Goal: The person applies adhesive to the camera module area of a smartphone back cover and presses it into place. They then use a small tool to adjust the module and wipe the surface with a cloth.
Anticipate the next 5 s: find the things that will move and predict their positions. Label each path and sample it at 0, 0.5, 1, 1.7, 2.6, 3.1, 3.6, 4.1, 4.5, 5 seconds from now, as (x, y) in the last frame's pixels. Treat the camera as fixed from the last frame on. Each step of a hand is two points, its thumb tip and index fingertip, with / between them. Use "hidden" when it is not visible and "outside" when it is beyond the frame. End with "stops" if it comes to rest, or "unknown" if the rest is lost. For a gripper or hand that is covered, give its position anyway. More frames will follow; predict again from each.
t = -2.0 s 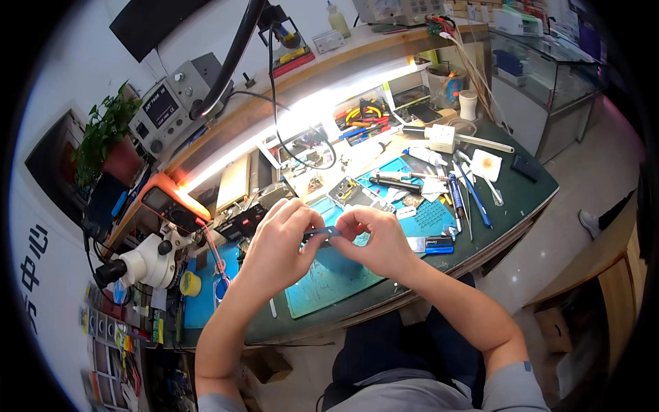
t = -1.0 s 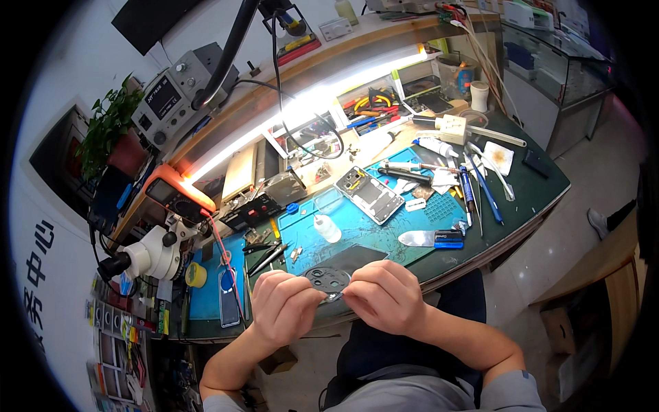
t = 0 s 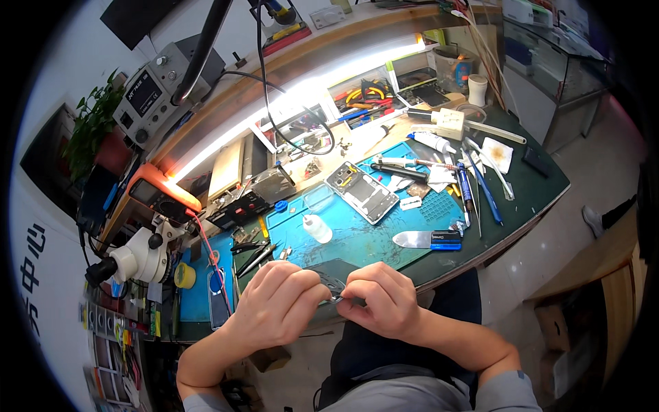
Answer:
smartphone back cover: (334, 272) (337, 265) (334, 271) (345, 269) (332, 285) (334, 298) (339, 307) (348, 311) (373, 307) (423, 278)
round black camera module cover: (331, 282) (328, 274) (324, 277) (320, 298) (317, 329) (311, 335) (307, 337) (303, 331) (305, 323) (283, 306)
left hand: (310, 300)/(320, 287) (308, 282)/(315, 278) (309, 282)/(311, 282) (303, 325)/(278, 233) (319, 362)/(330, 309) (305, 364)/(326, 318) (299, 371)/(327, 321) (296, 369)/(320, 315) (306, 350)/(316, 304) (287, 335)/(297, 288)
right hand: (343, 291)/(350, 290) (347, 281)/(353, 279) (345, 282)/(352, 282) (349, 303)/(347, 302) (346, 326)/(348, 325) (345, 326)/(342, 324) (352, 339)/(347, 338) (354, 348)/(349, 344) (367, 345)/(357, 344) (425, 310)/(420, 311)

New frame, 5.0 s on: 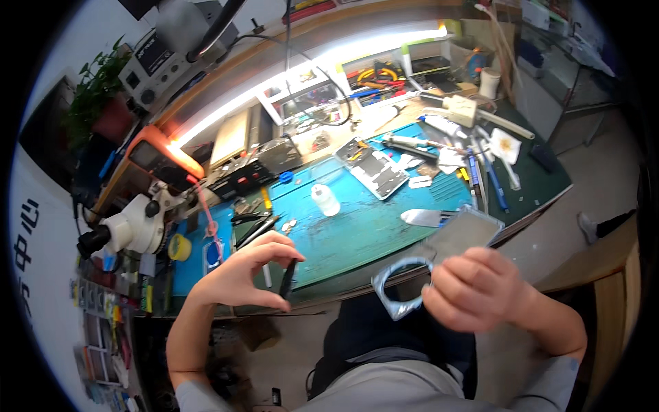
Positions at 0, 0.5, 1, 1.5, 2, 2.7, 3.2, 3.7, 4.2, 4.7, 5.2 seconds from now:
smartphone back cover: (443, 250) (492, 147) (496, 152) stops
round black camera module cover: (287, 279) (343, 273) (362, 292) (367, 303) (377, 306) (385, 311) (356, 290) (365, 296) (356, 284) (354, 279) (347, 268)
left hand: (290, 311)/(303, 260) (293, 267)/(377, 262) (334, 291)/(388, 281) (336, 283)/(389, 297) (350, 288)/(399, 301) (365, 302)/(405, 305) (320, 290)/(378, 270) (346, 314)/(379, 270) (327, 294)/(373, 263) (318, 273)/(371, 261) (311, 263)/(364, 252)
right hand: (438, 286)/(434, 287) (490, 155)/(486, 139) (372, 287)/(374, 267) (380, 277)/(383, 277) (392, 265)/(389, 268) (402, 255)/(395, 260) (398, 313)/(407, 282) (385, 304)/(392, 297) (374, 293)/(387, 290) (375, 301)/(379, 301) (373, 322)/(378, 318)

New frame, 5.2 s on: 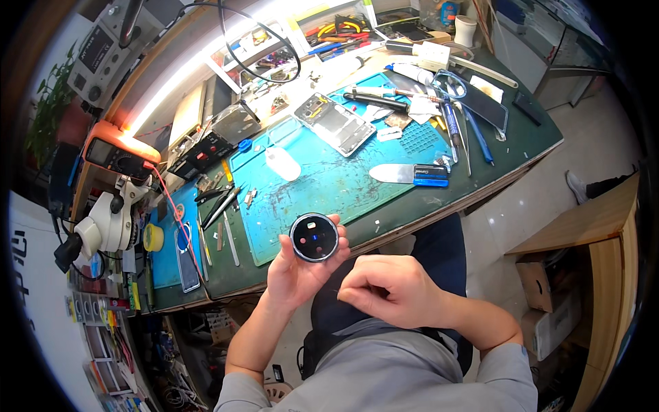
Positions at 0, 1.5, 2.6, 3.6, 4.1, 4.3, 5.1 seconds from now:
round black camera module cover: (314, 237) (317, 231) (319, 253) (321, 250) (317, 251) (322, 251) (326, 245)
left hand: (273, 236)/(333, 218) (300, 246)/(321, 207) (309, 288)/(321, 215) (292, 263)/(334, 221) (276, 254)/(336, 224) (285, 256)/(338, 225) (291, 249)/(338, 221)
right hand: (344, 298)/(351, 293) (350, 269)/(345, 248) (348, 256)/(335, 267) (349, 286)/(352, 290) (370, 273)/(375, 275) (351, 283)/(356, 261) (359, 265)/(363, 260)

